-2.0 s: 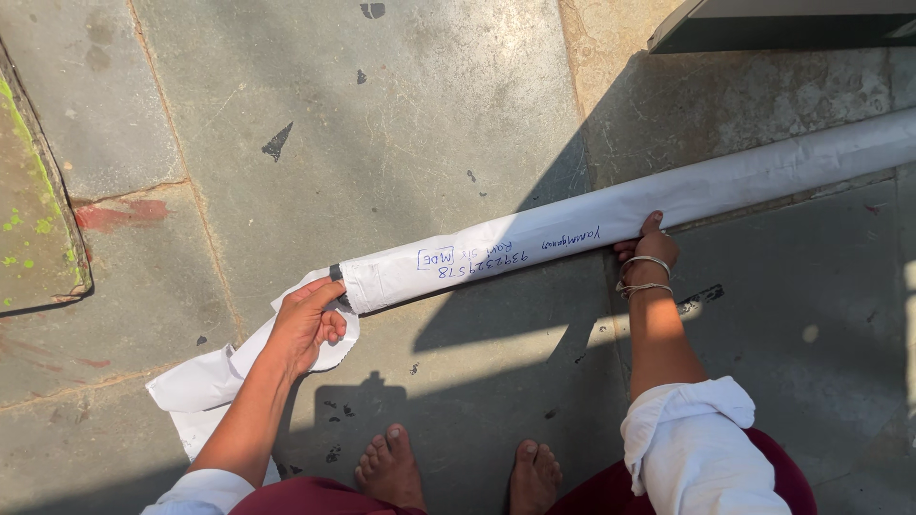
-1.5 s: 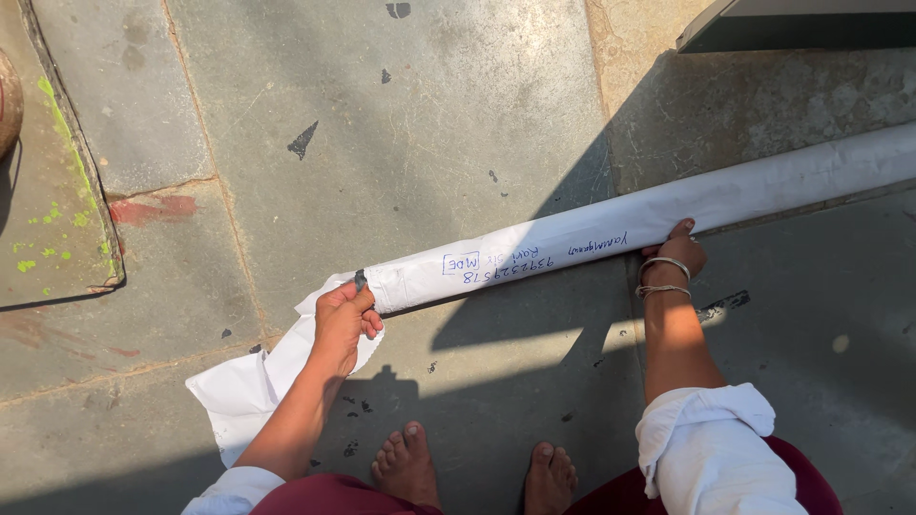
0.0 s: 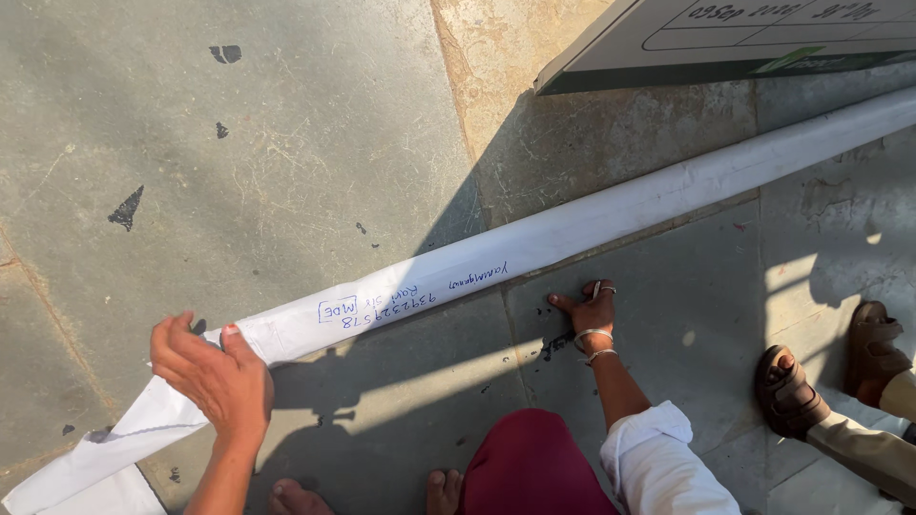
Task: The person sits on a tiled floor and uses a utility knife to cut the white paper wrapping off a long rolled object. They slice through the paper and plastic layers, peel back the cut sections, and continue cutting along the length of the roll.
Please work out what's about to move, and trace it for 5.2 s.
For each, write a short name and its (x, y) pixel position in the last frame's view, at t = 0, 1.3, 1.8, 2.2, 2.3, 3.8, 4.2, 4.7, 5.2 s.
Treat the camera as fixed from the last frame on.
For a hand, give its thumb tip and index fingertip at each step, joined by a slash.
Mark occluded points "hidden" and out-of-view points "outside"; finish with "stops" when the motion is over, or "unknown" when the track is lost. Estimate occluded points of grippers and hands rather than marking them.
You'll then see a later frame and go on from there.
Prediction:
long roll wrapped in white paper: (530, 243) (457, 274) (416, 222) (329, 281) (317, 297) (238, 314) (223, 298) (227, 257) (235, 265)
utility knife: (595, 290) (636, 280) hidden hidden hidden (495, 246) (518, 256) (538, 239) (513, 218)
right hand: (549, 297)/(588, 292) (634, 292)/(637, 289) (636, 223)/(633, 162) unknown

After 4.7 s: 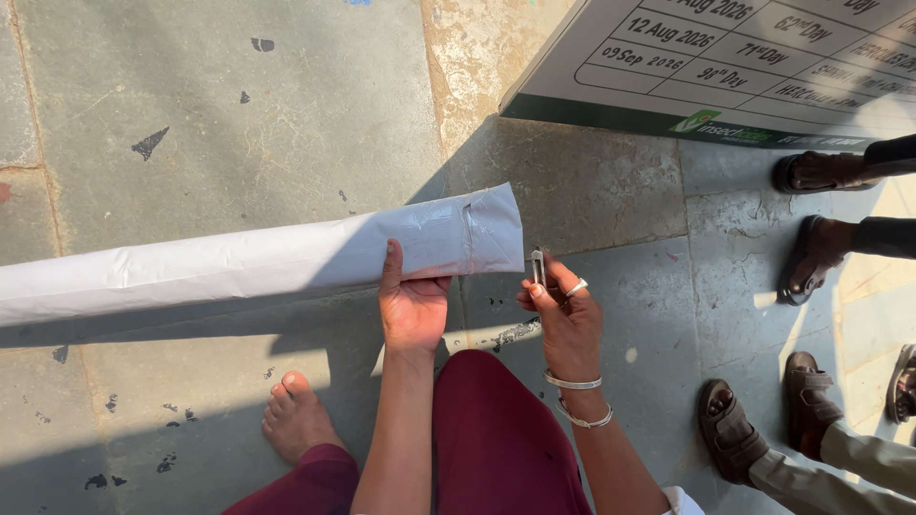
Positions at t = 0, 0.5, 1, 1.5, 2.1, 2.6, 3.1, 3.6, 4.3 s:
long roll wrapped in white paper: (258, 262) (258, 272) (250, 288) (256, 281) (252, 284) (259, 283) (273, 282) (267, 277) (264, 283)
utility knife: (538, 270) (521, 250) (495, 245) (485, 256) (457, 247) (453, 244) (460, 242) (489, 245) (493, 249)
left hand: (390, 249)/(405, 232) (393, 254)/(404, 242) (423, 284)/(422, 283) (461, 289)/(442, 261) (448, 267)/(444, 258) (455, 264)/(442, 258) (466, 269)/(447, 257) (469, 278)/(452, 260) (458, 267)/(450, 264)
right hand: (535, 289)/(537, 258) (520, 269)/(518, 245) (478, 260)/(485, 248) (477, 271)/(476, 255) (481, 253)/(461, 237) (467, 249)/(457, 238) (476, 248)/(465, 239) (503, 240)/(491, 240) (482, 260)/(483, 250)

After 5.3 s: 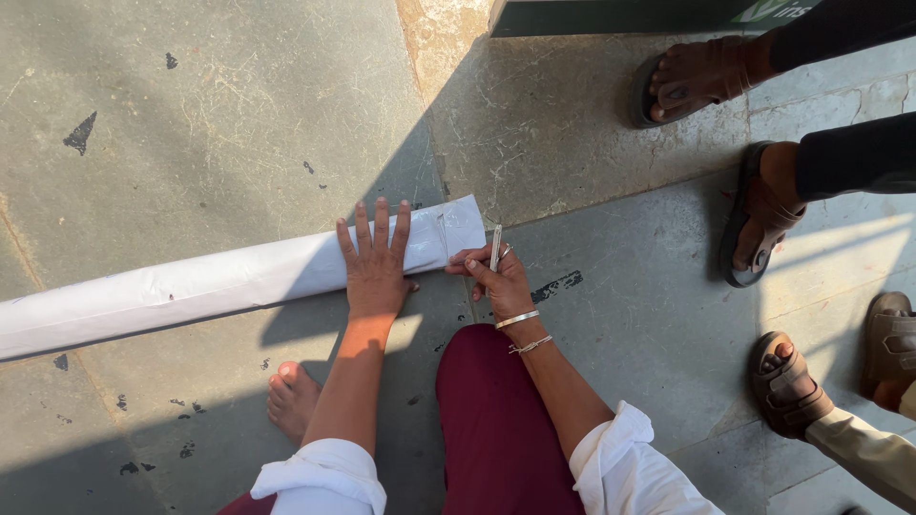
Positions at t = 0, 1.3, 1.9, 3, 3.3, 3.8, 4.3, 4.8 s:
long roll wrapped in white paper: (243, 278) (204, 289) (191, 292) (198, 304) (166, 306) (161, 310) (183, 273) (177, 278)
utility knife: (495, 248) (593, 220) (518, 203) (606, 332) (560, 266) (467, 68) (637, 314) (712, 423)
clear tape strip with paper label: hidden (415, 307) (420, 239) (470, 346) (516, 301) (263, 166) (536, 338) (534, 331)
left hand: (412, 273)/(404, 203) (376, 264)/(391, 214) (403, 290)/(370, 222) (399, 299)/(380, 223) (385, 300)/(376, 232) (373, 287)/(365, 228) (391, 253)/(365, 200) (381, 258)/(357, 221)
right hand: (469, 261)/(473, 260) (515, 234)/(536, 225) (496, 194)/(496, 196) (566, 348)/(566, 347) (557, 261)/(556, 259) (514, 27)/(496, 30) (713, 379)/(713, 382) (695, 396)/(694, 398)

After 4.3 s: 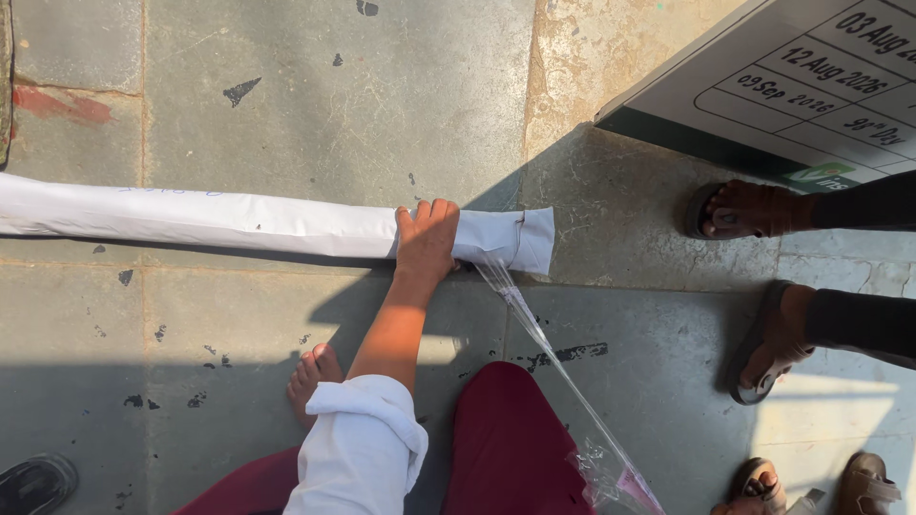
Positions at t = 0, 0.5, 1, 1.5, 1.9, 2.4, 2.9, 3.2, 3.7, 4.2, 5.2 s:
utility knife: (675, 373) (699, 502) (678, 419) (523, 301) (598, 379) (633, 418) (661, 447) (738, 392) (518, 244) (492, 229) (515, 248)
clear tape strip with paper label: (565, 375) (556, 371) (547, 350) (482, 290) (541, 386) (588, 415) (623, 437) (673, 407) (676, 371) stops
left hand: (453, 263)/(449, 211) (458, 262)/(444, 225) (462, 258)/(446, 224) (460, 257)/(441, 227) (461, 239)/(441, 217) (449, 290)/(448, 221) (455, 293)/(460, 221) (458, 293)/(459, 223) (467, 270)/(458, 222) (461, 250)/(447, 208) (484, 266)/(441, 201)
right hand: (714, 457)/(714, 459) (687, 473)/(686, 475) (674, 429)/(659, 424) (492, 308)/(494, 291) (568, 385)/(565, 381) (669, 443)/(679, 434) (648, 458)/(652, 432) (728, 392)/(743, 392) (513, 256)/(517, 228) (499, 241)/(500, 234) (480, 245)/(516, 255)

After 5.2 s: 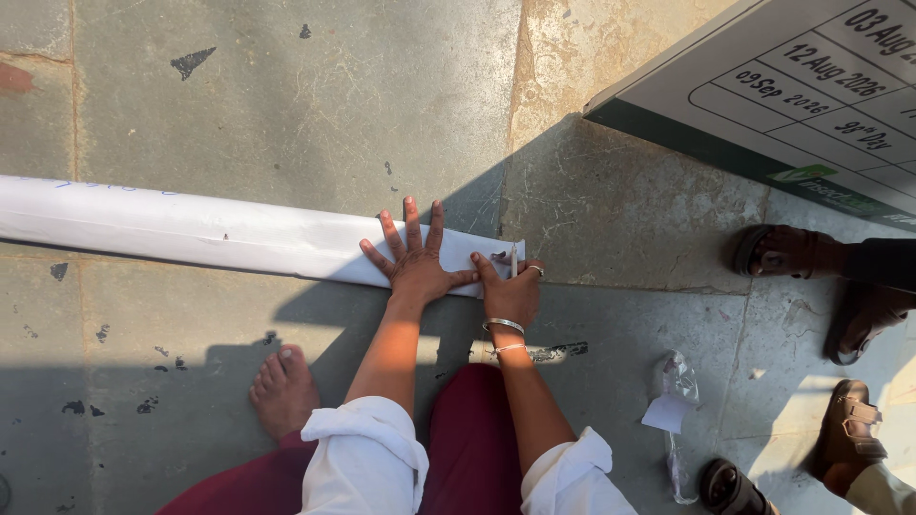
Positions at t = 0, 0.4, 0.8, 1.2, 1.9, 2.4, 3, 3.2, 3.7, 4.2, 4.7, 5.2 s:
long roll wrapped in white paper: (258, 236) (254, 241) (256, 238) (259, 237) (267, 241) (276, 240) (284, 241) (288, 241) (286, 240) (294, 247) (285, 247) (284, 247)
utility knife: (514, 263) (521, 278) (492, 277) (508, 281) (498, 292) (515, 301) (533, 314) (509, 292) (515, 334) (571, 311) (523, 281) (524, 274)
left hand: (479, 279)/(438, 206) (481, 286)/(438, 205) (478, 285)/(437, 203) (478, 299)/(439, 203) (481, 295)/(438, 202) (478, 298)/(438, 203) (478, 294)/(435, 203) (478, 295)/(436, 203) (478, 301)/(436, 206) (476, 295)/(446, 205) (498, 279)/(486, 234) (495, 278)/(482, 231)
right hand: (477, 257)/(515, 270) (509, 273)/(530, 268) (473, 267)/(501, 287) (499, 277)/(512, 291) (480, 283)/(506, 307) (504, 303)/(513, 321) (511, 304)/(533, 301) (495, 303)/(525, 297) (527, 328)/(534, 326) (553, 301)/(560, 290) (518, 275)/(532, 271) (515, 275)/(535, 265)

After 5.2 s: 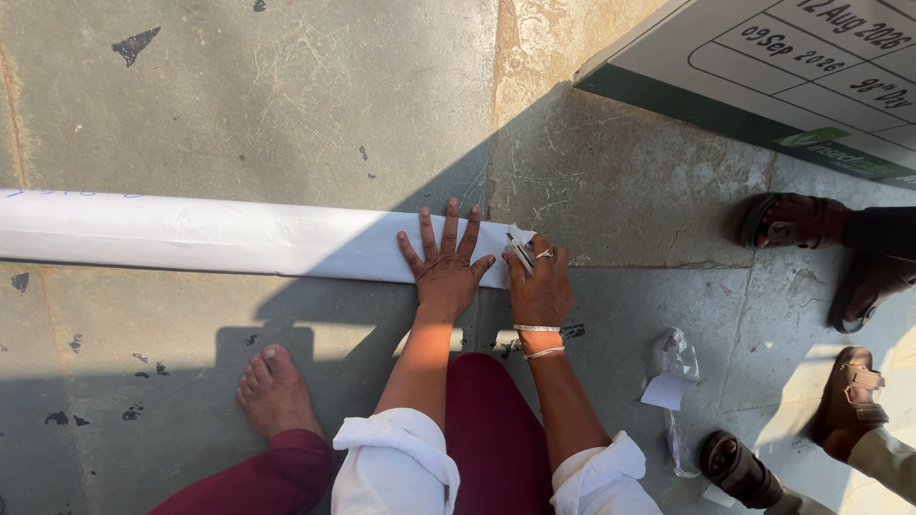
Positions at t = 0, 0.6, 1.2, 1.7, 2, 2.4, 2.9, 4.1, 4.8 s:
long roll wrapped in white paper: (265, 239) (259, 244) (275, 237) (291, 239) (290, 246) (302, 242) (315, 264) outside outside
utility knife: (521, 256) (573, 264) (552, 252) (569, 271) (589, 282) (571, 319) (567, 310) outside outside
left hand: (492, 260)/(476, 212) (499, 266)/(473, 210) (501, 298)/(476, 208) (496, 297)/(478, 211) (480, 296)/(481, 224) (478, 282)/(491, 237) (498, 312)/(539, 262) outside outside
right hand: (512, 257)/(533, 245) (543, 255)/(553, 258) (526, 262)/(540, 256) (553, 274)/(560, 266) (576, 285)/(570, 291) (533, 325)/(567, 326) (528, 324)/(562, 322) outside outside

